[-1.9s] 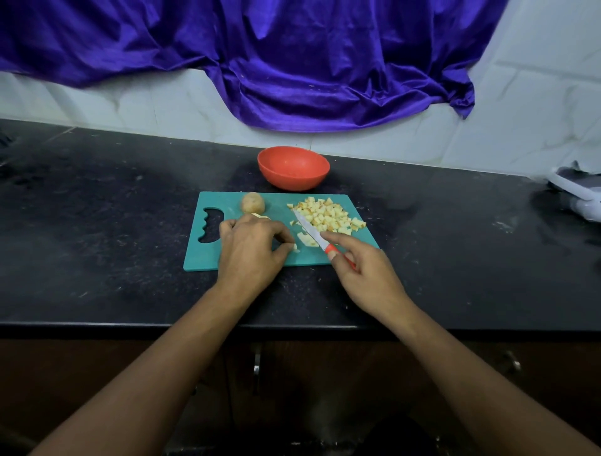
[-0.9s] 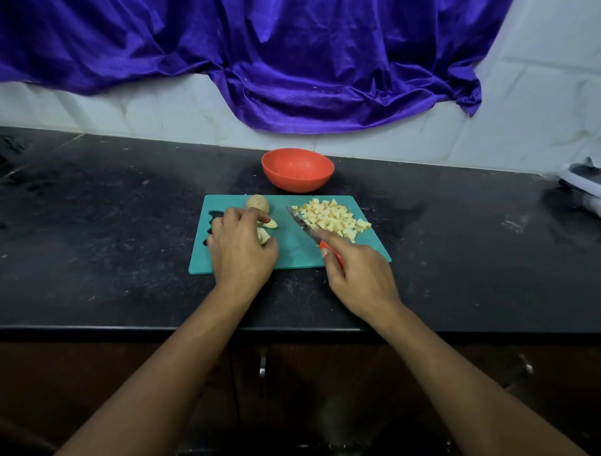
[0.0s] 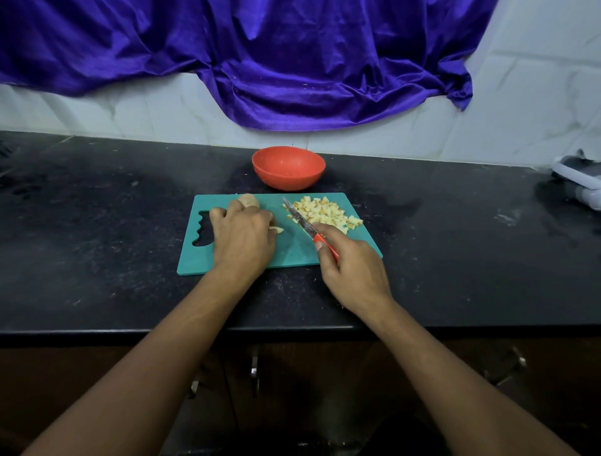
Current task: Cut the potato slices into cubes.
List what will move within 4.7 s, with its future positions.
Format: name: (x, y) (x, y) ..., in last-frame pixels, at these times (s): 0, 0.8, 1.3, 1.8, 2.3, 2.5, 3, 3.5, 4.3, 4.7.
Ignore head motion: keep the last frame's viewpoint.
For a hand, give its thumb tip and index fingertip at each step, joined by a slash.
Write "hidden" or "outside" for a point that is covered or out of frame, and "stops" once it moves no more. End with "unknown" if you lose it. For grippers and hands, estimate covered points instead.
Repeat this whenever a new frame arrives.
orange-handled knife: (312, 232) (299, 243) (297, 244) (293, 250) (292, 253) (293, 249) (297, 251) (292, 251) (327, 231) (324, 233)
small potato slice: (276, 229) (288, 244) (288, 245) (285, 242) (285, 244) (285, 245) (286, 246) (287, 243) hidden hidden
narrow potato slice: hidden hidden hidden hidden hidden hidden hidden hidden (306, 233) (295, 241)
left hand: (271, 224)/(268, 222) (284, 240)/(280, 242) (283, 239)/(280, 239) (284, 238)/(281, 239) (284, 238)/(280, 239) (283, 238)/(280, 239) (282, 240)/(280, 240) (256, 235)/(263, 223) (319, 232)/(303, 222) (292, 230)/(285, 236)
right hand: (320, 239)/(315, 219) (309, 255)/(301, 226) (308, 256)/(297, 229) (303, 261)/(292, 234) (303, 262)/(290, 238) (306, 259)/(294, 233) (308, 257)/(295, 235) (314, 268)/(298, 247) (335, 240)/(326, 221) (333, 241)/(324, 222)

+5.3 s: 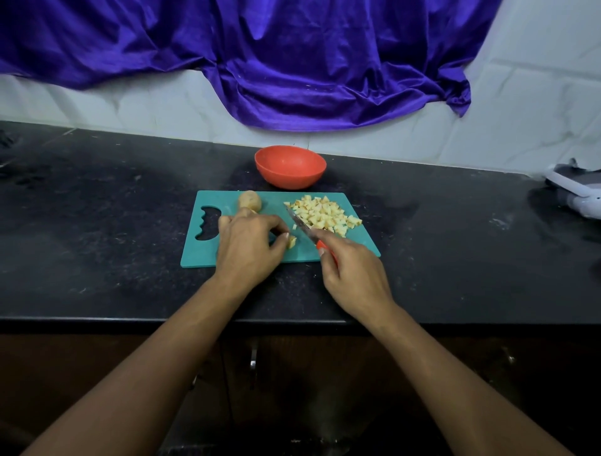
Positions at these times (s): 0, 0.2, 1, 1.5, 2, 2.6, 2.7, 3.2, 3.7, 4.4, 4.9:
orange-handled knife: (312, 236) (310, 238) (299, 245) (295, 242) (300, 240) (297, 239) (295, 238) (302, 249) (298, 245) (307, 230) (307, 231)
narrow potato slice: (291, 242) (291, 240) (290, 242) (289, 243) (292, 239) (292, 241) (293, 242) (297, 239) (302, 236) hidden hidden
left hand: (286, 228)/(285, 226) (288, 228)/(284, 228) (290, 237)/(286, 230) (286, 238)/(284, 237) (291, 237)/(287, 231) (290, 238)/(290, 234) (290, 239)/(290, 235) (292, 236)/(291, 231) (261, 226)/(269, 218) (269, 233)/(267, 220) (278, 239)/(267, 226)
right hand: (322, 247)/(312, 224) (320, 249)/(310, 225) (308, 251)/(297, 230) (305, 253)/(295, 226) (308, 251)/(298, 225) (306, 255)/(301, 224) (304, 255)/(299, 222) (311, 254)/(299, 232) (316, 257)/(299, 237) (317, 237)/(308, 217) (316, 238)/(309, 219)

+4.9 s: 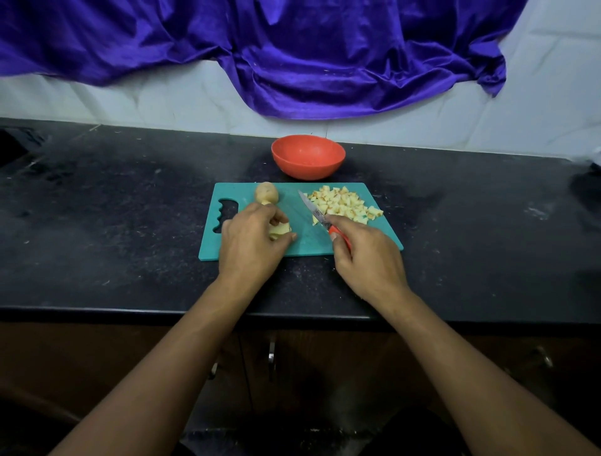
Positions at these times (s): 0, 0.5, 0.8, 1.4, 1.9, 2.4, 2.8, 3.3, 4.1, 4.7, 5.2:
orange-handled knife: (325, 223) (325, 225) (325, 224) (326, 223) (323, 234) (311, 235) (306, 235) (307, 236) (299, 239) (299, 243) (300, 246)
rounded potato slice: (280, 228) (281, 222) (279, 215) (298, 235) stops
left hand: (296, 232)/(284, 219) (285, 226)/(282, 211) (277, 217)/(281, 201) (294, 225)/(295, 220) (297, 236)/(295, 228) (302, 233)/(292, 228) (300, 234)/(294, 230) (299, 238)/(293, 233) (292, 238)/(292, 232) (292, 237)/(289, 234) (284, 236)/(287, 233)
right hand: (334, 230)/(327, 210) (335, 232)/(327, 210) (335, 231)/(327, 211) (334, 231)/(329, 210) (332, 245)/(324, 218) (321, 252)/(314, 219) (317, 256)/(311, 219) (319, 255)/(311, 222) (317, 261)/(303, 226) (316, 262)/(301, 229) (316, 265)/(300, 232)

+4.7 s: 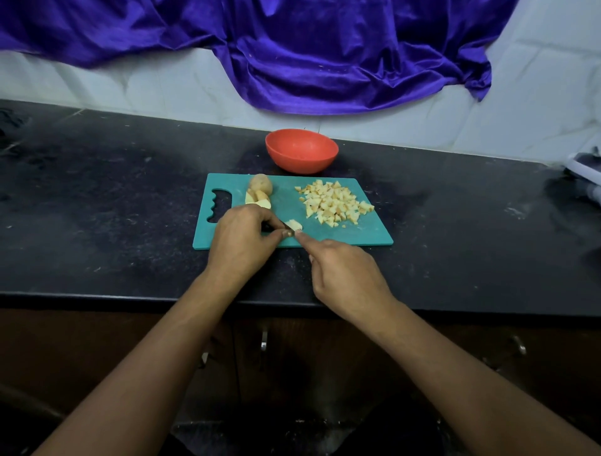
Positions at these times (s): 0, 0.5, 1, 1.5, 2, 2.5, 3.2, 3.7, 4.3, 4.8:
orange-handled knife: (294, 234) (295, 236) (325, 222) (329, 222) (327, 223) (327, 224) (307, 227) (303, 227) (302, 231) (311, 231)
left hand: (287, 229)/(284, 225) (279, 228)/(281, 224) (280, 232)/(285, 216) (294, 230)/(302, 222) (294, 224)/(293, 221) (294, 232)/(292, 224) (295, 226)/(293, 216) (294, 229)/(292, 220) stops
right hand: (311, 253)/(296, 221) (310, 255)/(296, 223) (333, 234)/(327, 210) (336, 232)/(331, 208) (334, 234)/(329, 210) (335, 235)/(329, 211) (318, 244)/(310, 215) (315, 245)/(306, 214) (314, 245)/(303, 218) (319, 240)/(310, 213)

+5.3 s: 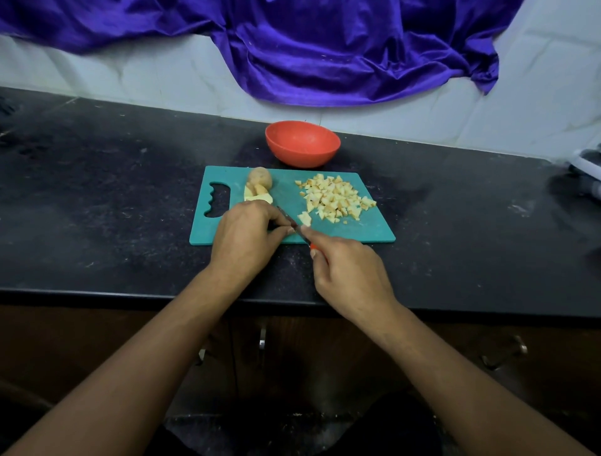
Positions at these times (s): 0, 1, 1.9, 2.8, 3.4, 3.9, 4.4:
orange-handled knife: (302, 235) (307, 241) (329, 213) (323, 217) (314, 221) (307, 227) (298, 222)
wide potato slice: (263, 198) hidden (265, 201) (287, 207) (289, 222) stops
left hand: (291, 224)/(289, 218) (271, 218)/(276, 213) (256, 206)/(260, 196) (280, 195)/(281, 189) (285, 207)/(284, 197) (287, 222)/(281, 209) (290, 222)/(280, 212)
right hand: (313, 246)/(301, 217) (317, 251)/(304, 224) (337, 223)/(327, 198) (333, 227)/(326, 201) (323, 233)/(317, 204) (317, 237)/(309, 206) (308, 240)/(302, 207)

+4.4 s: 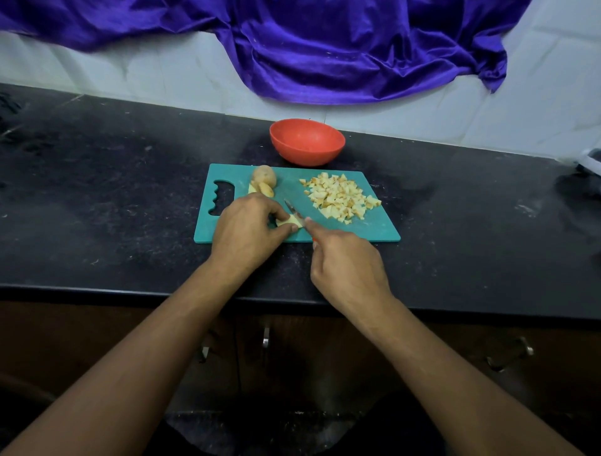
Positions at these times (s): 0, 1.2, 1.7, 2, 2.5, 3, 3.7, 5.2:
orange-handled knife: (302, 221) (297, 229) (293, 232) (297, 236) (303, 235) (324, 215) (324, 216) (314, 226)
left hand: (295, 220)/(284, 211) (287, 223)/(282, 217) (283, 225)/(280, 222) (281, 224)/(279, 223) (283, 224)/(280, 223) (263, 225)/(297, 207) (294, 232)/(298, 215) (299, 224)/(291, 211)
right hand: (313, 239)/(307, 206) (310, 244)/(298, 213) (307, 247)/(293, 217) (308, 249)/(295, 217) (312, 245)/(300, 215) (329, 227)/(327, 201) (330, 229)/(327, 202) (321, 237)/(312, 208)

